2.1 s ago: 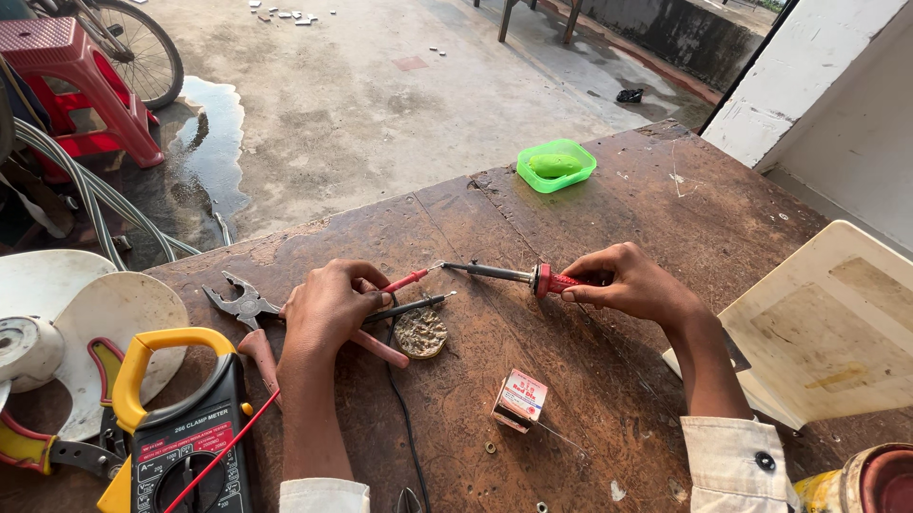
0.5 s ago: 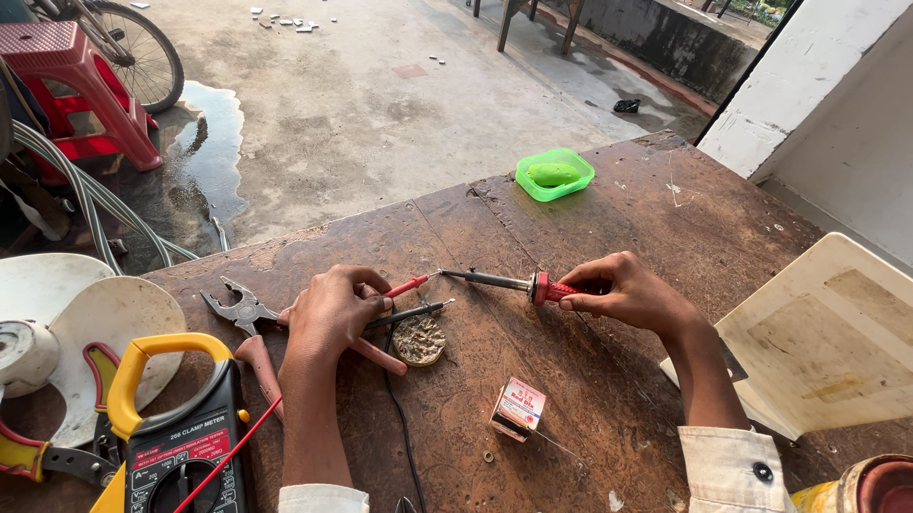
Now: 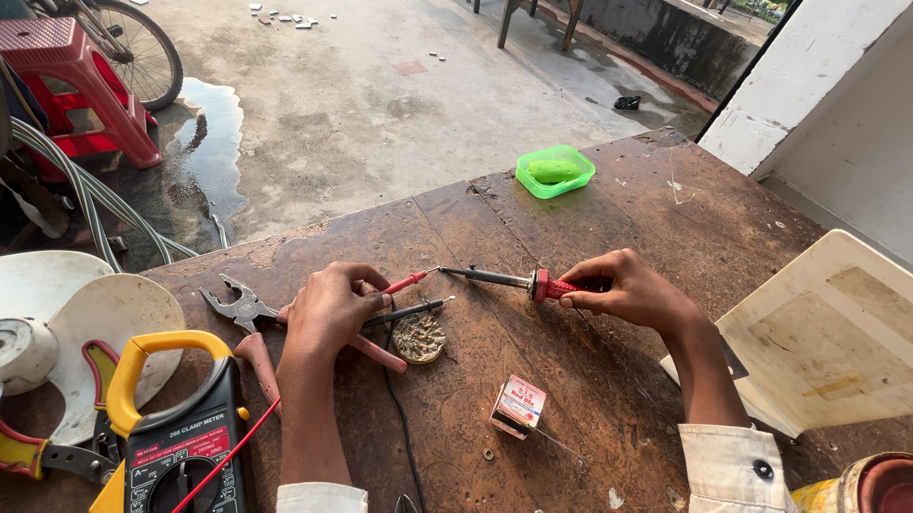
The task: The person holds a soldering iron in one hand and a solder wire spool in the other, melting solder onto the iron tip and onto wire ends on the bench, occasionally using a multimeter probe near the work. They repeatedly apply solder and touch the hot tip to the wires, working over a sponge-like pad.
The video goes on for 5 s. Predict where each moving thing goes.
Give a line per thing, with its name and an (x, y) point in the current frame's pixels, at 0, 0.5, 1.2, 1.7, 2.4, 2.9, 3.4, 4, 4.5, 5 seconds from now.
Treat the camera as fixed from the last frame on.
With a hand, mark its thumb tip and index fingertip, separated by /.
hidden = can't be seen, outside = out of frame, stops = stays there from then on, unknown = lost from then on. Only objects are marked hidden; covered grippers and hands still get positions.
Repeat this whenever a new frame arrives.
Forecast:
red-handled soldering iron: (541, 285) (540, 286) (542, 283) (544, 284) (544, 283) (542, 280) (543, 278) (544, 276) (540, 254) (537, 241)
right hand: (567, 304)/(559, 289) (567, 304)/(559, 288) (567, 302)/(561, 287) (571, 303)/(563, 285) (569, 304)/(562, 285) (566, 298)/(561, 283) (568, 298)/(563, 282) (569, 295)/(562, 279) (559, 276)/(558, 261) (551, 265)/(560, 247)

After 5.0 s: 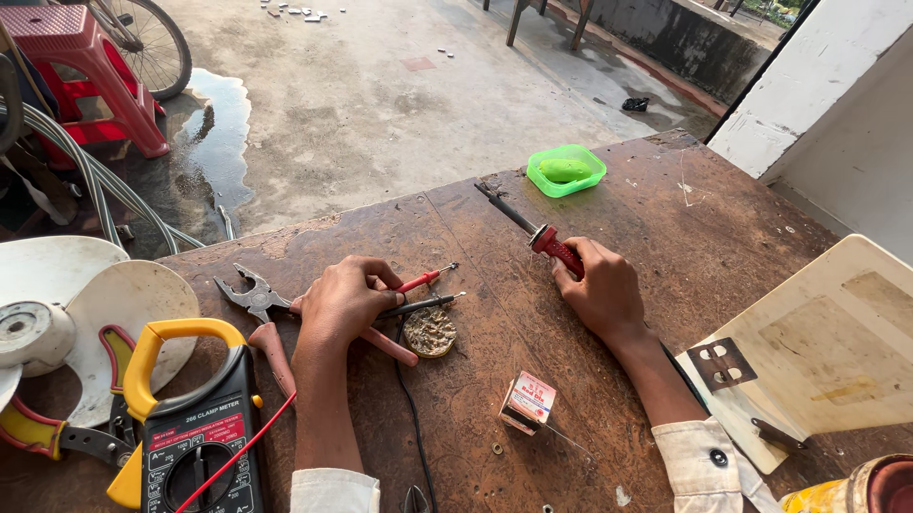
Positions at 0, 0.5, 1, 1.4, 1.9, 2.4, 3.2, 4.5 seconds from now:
red-handled soldering iron: (545, 239) (551, 237) (551, 237) (551, 237) (573, 266) (572, 278) (565, 281) (545, 274)
red multimeter probe: (415, 284) (420, 283) (418, 282) (418, 282) (395, 267) (387, 262) (391, 263) (395, 264)
left hand: (401, 304)/(394, 286) (406, 303)/(399, 286) (405, 303)/(398, 286) (404, 301)/(398, 284) (383, 284)/(374, 273) (371, 280)/(367, 269) (376, 284)/(372, 269) (385, 287)/(375, 273)
right hand: (558, 264)/(567, 247) (563, 264)/(574, 243) (561, 264)/(573, 243) (562, 263)/(573, 244) (597, 286)/(591, 266) (600, 296)/(593, 275) (595, 296)/(591, 278) (571, 295)/(571, 275)

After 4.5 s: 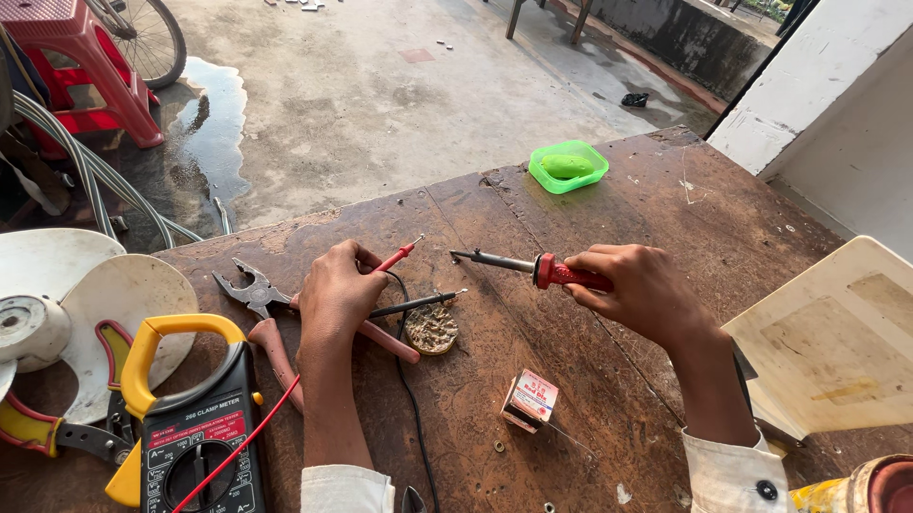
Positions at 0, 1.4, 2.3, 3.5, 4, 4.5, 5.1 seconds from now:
red-handled soldering iron: (545, 271) (554, 275) (572, 279) (550, 268) (573, 285) (559, 234) (548, 264)
red multimeter probe: (394, 259) (395, 260) (389, 256) (392, 255) (394, 254) (405, 258) (416, 264)
left hand: (384, 282)/(374, 268) (383, 279)/(376, 265) (377, 278)/(369, 264) (383, 276)/(375, 262) (383, 276)/(374, 262) (390, 278)/(388, 262) (400, 278)/(398, 268)
right hand: (571, 291)/(571, 272) (578, 293)/(574, 276) (599, 297)/(595, 280) (578, 288)/(582, 279) (601, 303)/(601, 289) (578, 262)/(586, 241) (563, 284)/(570, 272)

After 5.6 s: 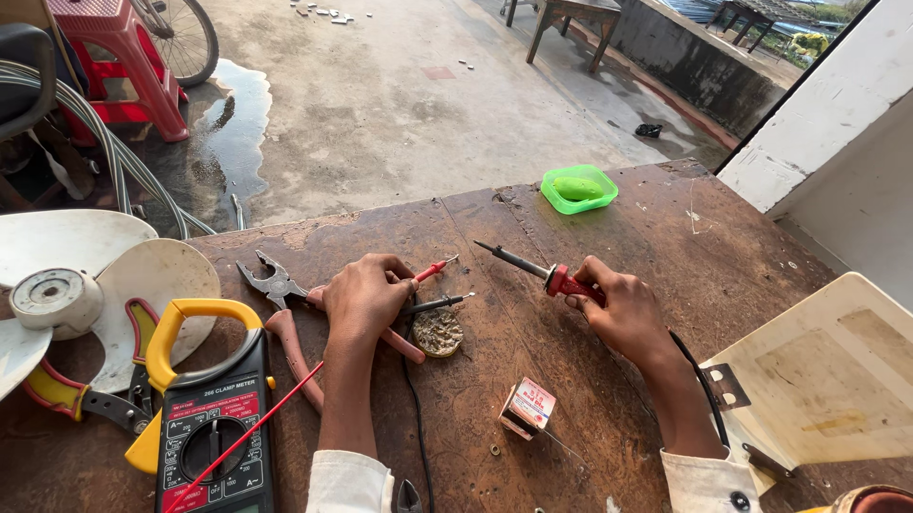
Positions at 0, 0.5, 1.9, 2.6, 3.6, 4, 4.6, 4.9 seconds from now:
left hand: (413, 284)/(408, 277) (420, 271)/(415, 264) stops

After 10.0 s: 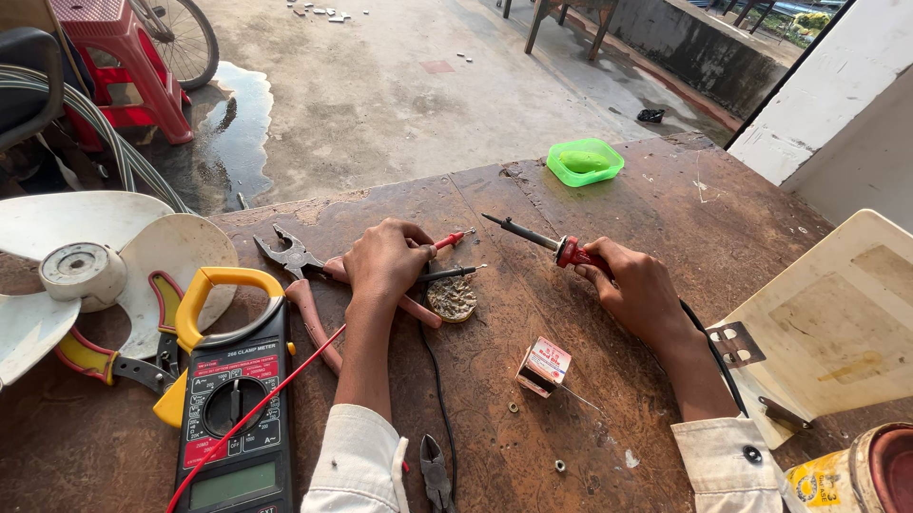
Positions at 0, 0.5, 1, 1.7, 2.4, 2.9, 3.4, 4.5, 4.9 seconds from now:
solder wire spool in small box: (544, 366) (544, 366) (544, 366) (537, 369) (532, 285) (500, 243) (454, 217) (447, 237) (386, 228)
left hand: (435, 252)/(428, 245) (434, 251)/(428, 245) (433, 253)/(426, 246) (427, 255)/(422, 246) (433, 253)/(426, 242) (496, 234)/(505, 209) (469, 213)/(470, 207) (460, 239)/(463, 236) (417, 231)/(404, 228)
right hand: (583, 268)/(589, 254) (585, 266)/(592, 253) (575, 274)/(594, 251) (530, 365)/(523, 330) (537, 286)/(534, 267) (521, 211)/(498, 228) (481, 217)/(478, 209) (569, 166)/(562, 169) (574, 240)/(599, 217)

